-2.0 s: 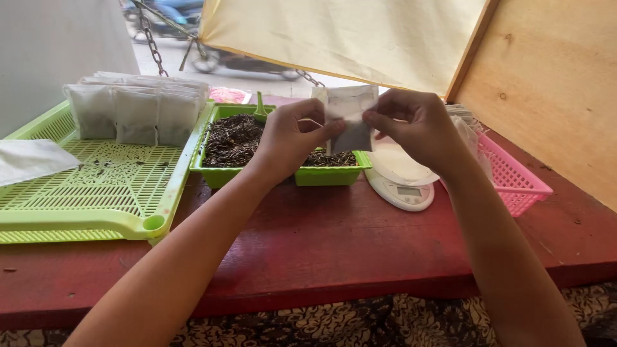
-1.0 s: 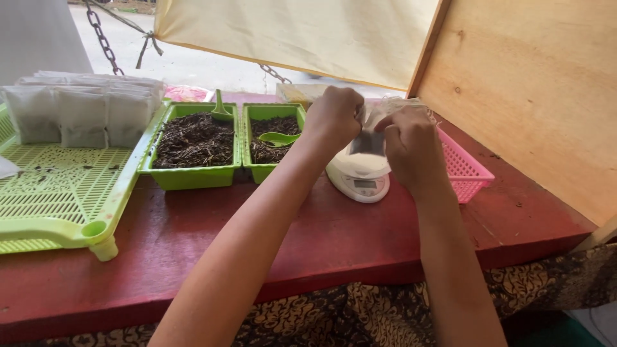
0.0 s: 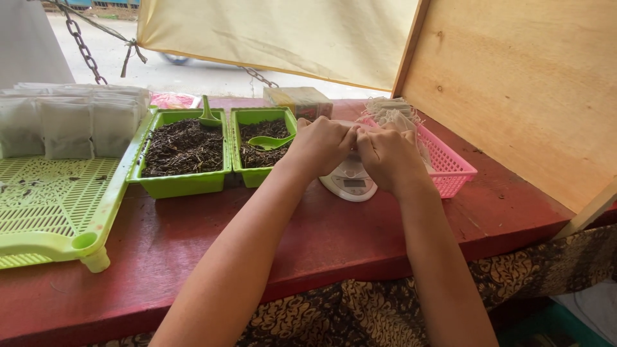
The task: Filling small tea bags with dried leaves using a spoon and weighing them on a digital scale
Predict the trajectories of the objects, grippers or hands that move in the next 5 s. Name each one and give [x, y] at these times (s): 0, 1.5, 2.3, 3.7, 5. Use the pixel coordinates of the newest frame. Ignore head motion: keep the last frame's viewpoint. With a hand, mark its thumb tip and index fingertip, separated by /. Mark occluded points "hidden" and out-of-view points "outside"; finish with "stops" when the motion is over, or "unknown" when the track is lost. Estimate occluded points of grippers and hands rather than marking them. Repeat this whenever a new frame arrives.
left hand: [358, 128]/[347, 149] [331, 128]/[330, 116] [331, 124]/[327, 125] [330, 131]/[330, 130] [332, 132]/[331, 130]
right hand: [358, 134]/[360, 155] [381, 132]/[381, 134] [380, 129]/[380, 135] [381, 132]/[378, 136] [378, 129]/[373, 139]

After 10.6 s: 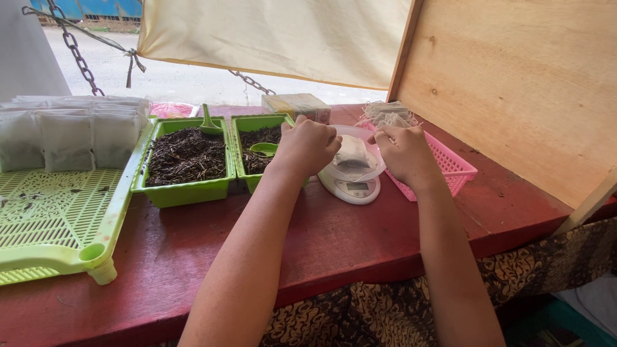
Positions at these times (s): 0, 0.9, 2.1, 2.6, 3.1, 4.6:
right hand: [377, 131]/[374, 143] [378, 132]/[374, 143] [377, 131]/[372, 142] [376, 130]/[370, 140] [377, 131]/[371, 144] [365, 123]/[365, 132]

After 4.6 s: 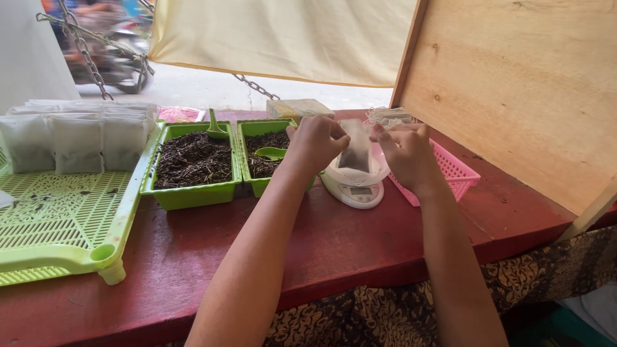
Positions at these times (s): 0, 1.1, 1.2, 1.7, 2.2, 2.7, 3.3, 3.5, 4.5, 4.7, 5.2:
filled white tea bag: [355, 147] [276, 103] [234, 98] [19, 108] [13, 141] outside [3, 139] [4, 138] [28, 148] stops
left hand: [349, 139]/[346, 140] [281, 99]/[274, 91] [230, 96]/[216, 90] [6, 103]/[6, 100] outside/[2, 129] [2, 128]/outside outside/[14, 166] [5, 167]/[12, 162] [190, 109]/[200, 110] [327, 132]/[325, 127] [421, 137]/[412, 129]
right hand: [370, 128]/[370, 137] [288, 97]/[302, 54] [244, 91]/[249, 54] [48, 85]/[45, 100] [39, 136]/[42, 132] [34, 135]/[31, 108] [28, 176]/[21, 177] [31, 181]/[25, 178] [286, 109]/[280, 110] [387, 118]/[382, 113] [421, 162]/[418, 148]

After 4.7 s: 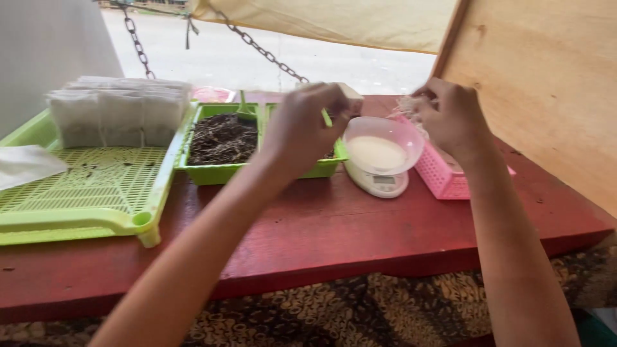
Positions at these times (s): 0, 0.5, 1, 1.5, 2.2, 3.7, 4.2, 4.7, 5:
empty white tea bag: hidden hidden [466, 139] [467, 135] [443, 107] [297, 101] [299, 108] [301, 120] [302, 122]
left hand: [351, 116]/[350, 111] [452, 125]/[442, 117] [460, 137]/[459, 128] [473, 117]/[463, 114] [441, 92]/[442, 86] [298, 113]/[296, 112] [318, 139]/[310, 83] [312, 150]/[309, 93] [317, 151]/[308, 90]
right hand: [416, 104]/[411, 99] [450, 152]/[448, 137] [464, 142]/[462, 121] [493, 122]/[481, 112] [461, 94]/[472, 78] [317, 103]/[303, 105] [314, 116]/[310, 102] [308, 128]/[303, 113] [316, 124]/[307, 113]

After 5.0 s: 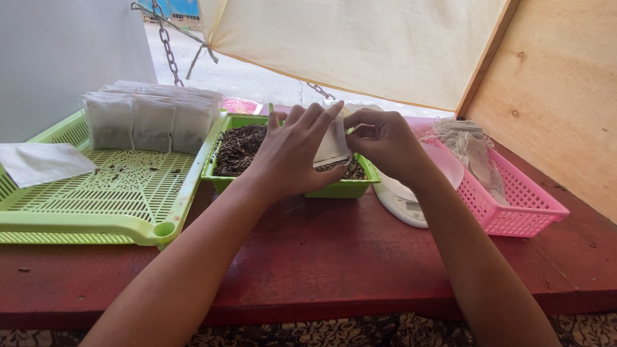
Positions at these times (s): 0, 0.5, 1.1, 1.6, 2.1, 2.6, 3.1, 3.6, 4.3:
empty white tea bag: [331, 138] [333, 139] [330, 149] [330, 148] [333, 148] [331, 149] [332, 152] [321, 143] [307, 136]
left hand: [345, 171]/[340, 105] [332, 142]/[332, 142] [355, 182]/[340, 102] [336, 168]/[328, 133] [336, 168]/[337, 128] [337, 166]/[329, 140] [341, 170]/[330, 143] [322, 152]/[326, 127] [316, 145]/[310, 129]
right hand: [344, 141]/[336, 129] [350, 136]/[343, 130] [344, 144]/[335, 139] [339, 151]/[335, 140] [342, 149]/[338, 136] [340, 149]/[335, 139] [332, 154]/[334, 144] [352, 131]/[353, 122] [360, 151]/[361, 147]

